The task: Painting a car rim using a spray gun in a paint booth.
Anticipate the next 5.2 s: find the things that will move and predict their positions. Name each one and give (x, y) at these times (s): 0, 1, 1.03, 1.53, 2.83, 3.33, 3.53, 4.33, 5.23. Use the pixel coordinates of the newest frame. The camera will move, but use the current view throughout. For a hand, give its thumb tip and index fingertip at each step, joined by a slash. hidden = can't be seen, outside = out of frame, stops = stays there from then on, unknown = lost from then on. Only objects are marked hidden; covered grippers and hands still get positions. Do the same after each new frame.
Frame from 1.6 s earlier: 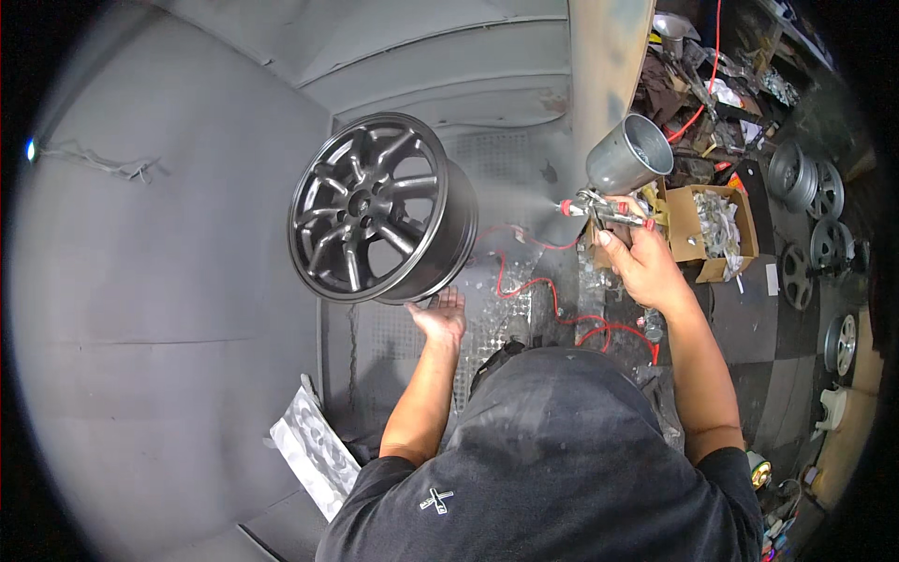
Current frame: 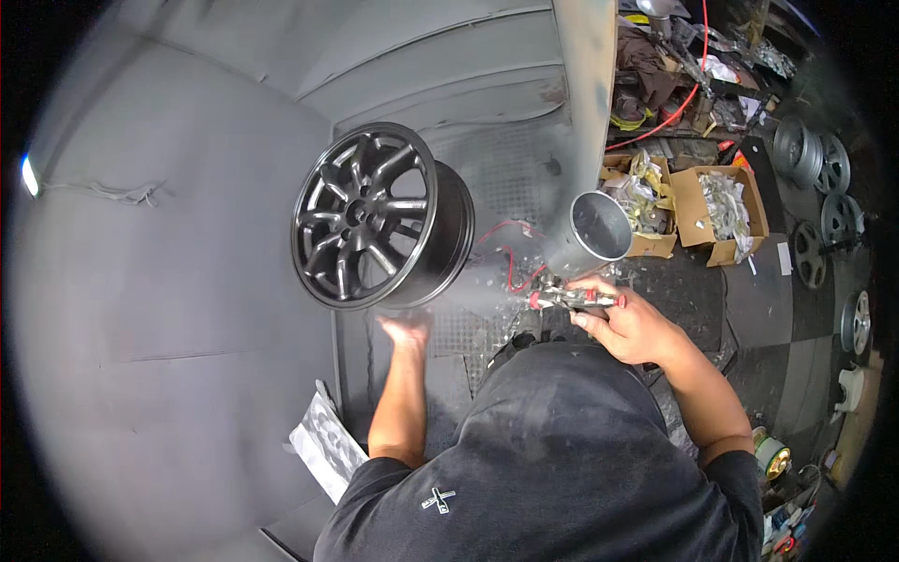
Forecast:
dark gray alloy car rim: (382, 215) (380, 222) (380, 222) (380, 222) (368, 223) (371, 221) (362, 223) (372, 221) (371, 222)
spray gun with metal paint cup: (579, 274) (638, 216) (639, 212) (641, 198) (452, 199) (311, 103) (369, 42) (475, 140) (423, 81)
red air hose: (514, 281) (514, 281) (514, 281) (595, 345) (345, 334) (312, 290) (340, 267) (349, 274) (296, 283)
left hand: (376, 314)/(406, 305) (407, 354)/(421, 356) (429, 358)/(442, 361) (539, 383)/(547, 388) (391, 311)/(395, 304) (366, 276)/(374, 274) (365, 283)/(376, 280) (506, 305)/(509, 293) (479, 298)/(482, 286)
right hand: (580, 317)/(567, 287) (631, 254)/(628, 233) (632, 250)/(630, 227) (635, 234)/(631, 208) (467, 262)/(451, 227) (329, 141)/(327, 119) (385, 80)/(380, 55) (504, 194)/(482, 166) (446, 133)/(433, 98)

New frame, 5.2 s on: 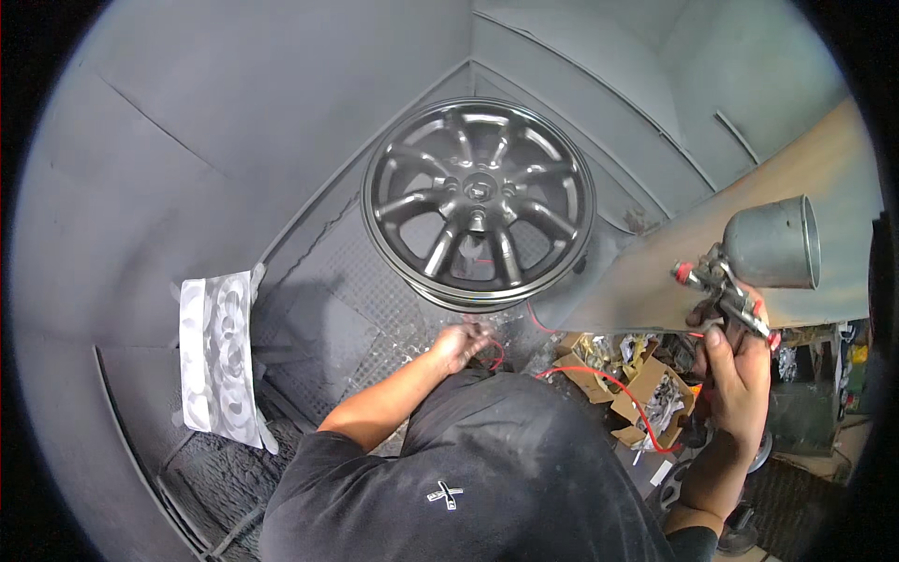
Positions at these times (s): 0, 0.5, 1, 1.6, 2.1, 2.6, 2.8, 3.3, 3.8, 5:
dark gray alloy car rim: (479, 202) (477, 202) (481, 199) (475, 197) (475, 197) (488, 194) (496, 194) (485, 201) (491, 200) (494, 202)
spray gun with metal paint cup: (739, 278) (724, 297) (722, 307) (658, 310) (671, 171) (709, 281) (703, 285) (719, 292) (687, 287) (696, 290)
red air hose: (607, 378) (612, 379) (609, 378) (602, 394) (550, 343) (602, 377) (611, 380) stops
left hand: (477, 334)/(486, 325) (422, 293)/(431, 289) (456, 319)/(456, 308) (449, 320)/(447, 305) (471, 340)/(479, 322) (458, 314)/(455, 301) (452, 312)/(452, 301) (394, 279)/(404, 276) (423, 300)/(443, 298) (378, 255)/(396, 255)
right hand: (712, 327)/(722, 285) (697, 352)/(710, 307) (694, 360)/(706, 321) (640, 366)/(642, 331) (643, 214)/(652, 183) (681, 322)/(691, 286) (672, 328)/(681, 301) (687, 324)/(701, 296) (654, 323)/(666, 293) (664, 320)/(674, 296)

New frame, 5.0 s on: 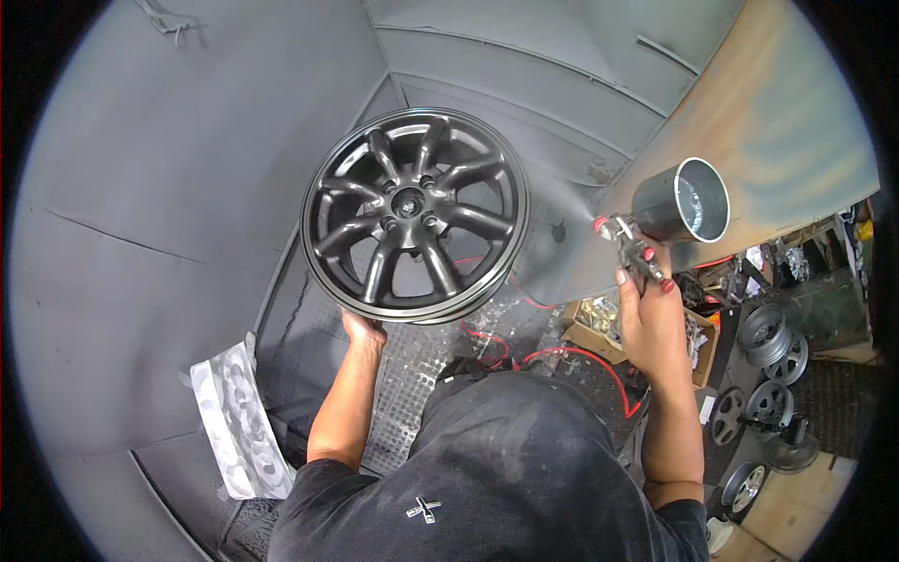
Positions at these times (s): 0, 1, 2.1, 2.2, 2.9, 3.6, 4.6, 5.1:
dark gray alloy car rim: (414, 215) (411, 216) (428, 210) (431, 211) (448, 198) stops
spray gun with metal paint cup: (652, 232) (625, 250) (625, 264) (637, 252) (614, 243) (599, 248) (606, 227) (604, 231)
red air hose: (583, 353) (562, 360) (579, 346) (579, 339) (571, 310) (563, 315) (583, 322) (559, 298)
left hand: (346, 294)/(363, 287) (344, 295)/(363, 291) (412, 320)/(423, 315) (401, 315)/(410, 311) (460, 318)/(473, 315) (454, 312)/(458, 306) (485, 320)/(488, 310) (469, 315)/(470, 306)
right hand: (625, 276)/(630, 246) (613, 296)/(614, 258) (608, 317)/(605, 286) (619, 300)/(615, 273) (609, 296)/(601, 267) (600, 306)/(585, 278) (599, 278)/(592, 252) (603, 284)/(591, 256)

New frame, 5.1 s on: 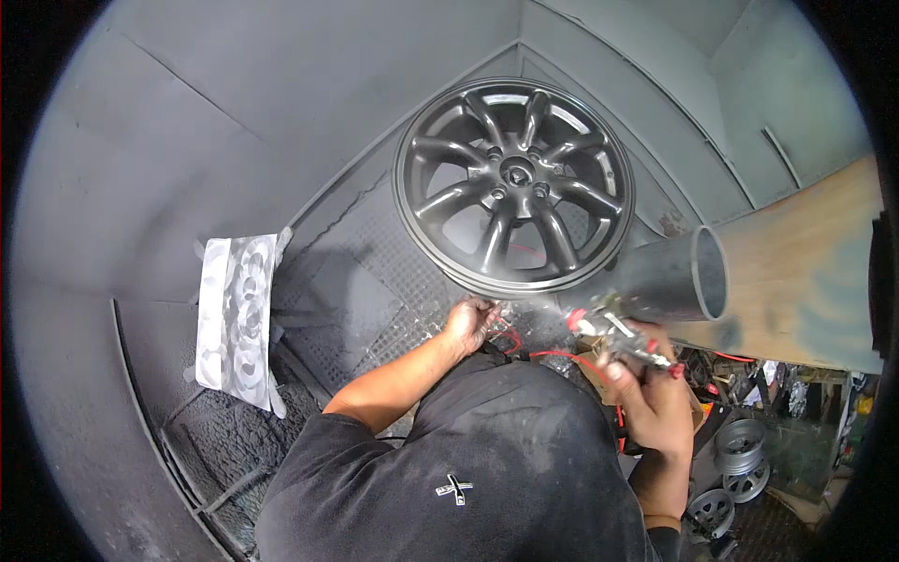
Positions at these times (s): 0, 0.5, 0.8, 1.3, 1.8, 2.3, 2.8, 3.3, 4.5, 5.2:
dark gray alloy car rim: (514, 187) (492, 197) (492, 197) (492, 197) (492, 197) (492, 197) (487, 191) (482, 187) (495, 191) (488, 193)
spray gun with metal paint cup: (641, 315) (710, 294) (683, 383) (611, 408) (602, 399) (633, 287) (636, 153) (586, 134) (643, 366) (696, 336)
red air hose: (566, 355) (576, 372) (570, 397) (536, 368) (550, 399) (547, 426) (506, 327) (489, 310) (576, 409) (574, 399)
left hand: (486, 304)/(490, 296) (513, 321)/(521, 312) (561, 400)/(576, 395) (539, 355)/(537, 341) (502, 429)/(504, 411) (436, 346)/(438, 338) (411, 194)/(417, 200) (407, 218)/(416, 223) (513, 340)/(524, 340) (471, 304)/(480, 300)
right hand: (611, 365)/(616, 331) (672, 321)/(691, 288) (652, 397)/(667, 373) (592, 432)/(601, 412) (583, 427)/(589, 402) (593, 356)/(599, 304) (595, 200)/(611, 165) (555, 185)/(567, 147) (610, 413)/(626, 376) (661, 386)/(678, 345)

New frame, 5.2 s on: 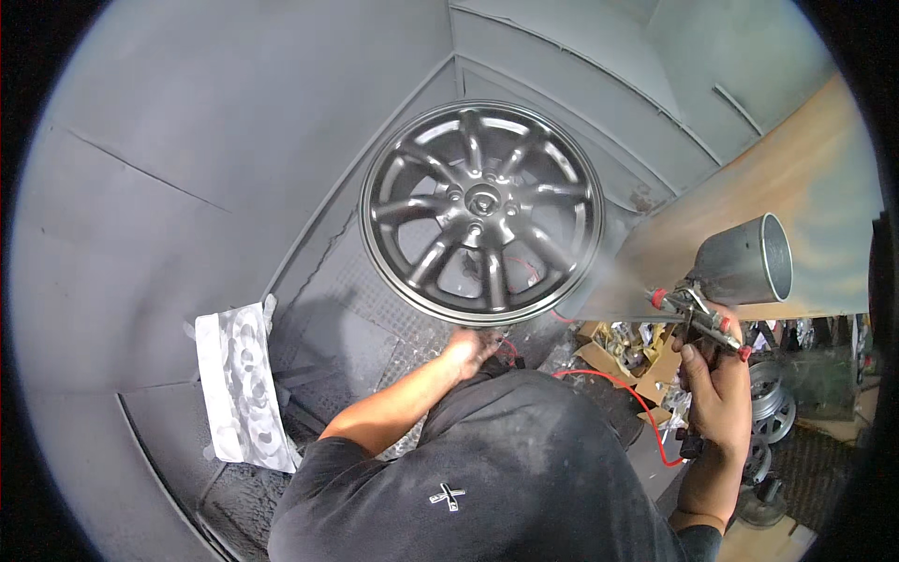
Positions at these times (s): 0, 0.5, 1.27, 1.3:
spray gun with metal paint cup: (712, 296) (719, 285) (715, 316) (707, 318)
red air hose: (621, 382) (606, 378) stops
left hand: (482, 325)/(490, 319) (473, 330)/(477, 320) (436, 299)/(447, 296) (441, 300)/(453, 298)
right hand: (693, 348)/(699, 308) (685, 344)/(692, 305) (682, 357)/(693, 322) (676, 364)/(686, 329)

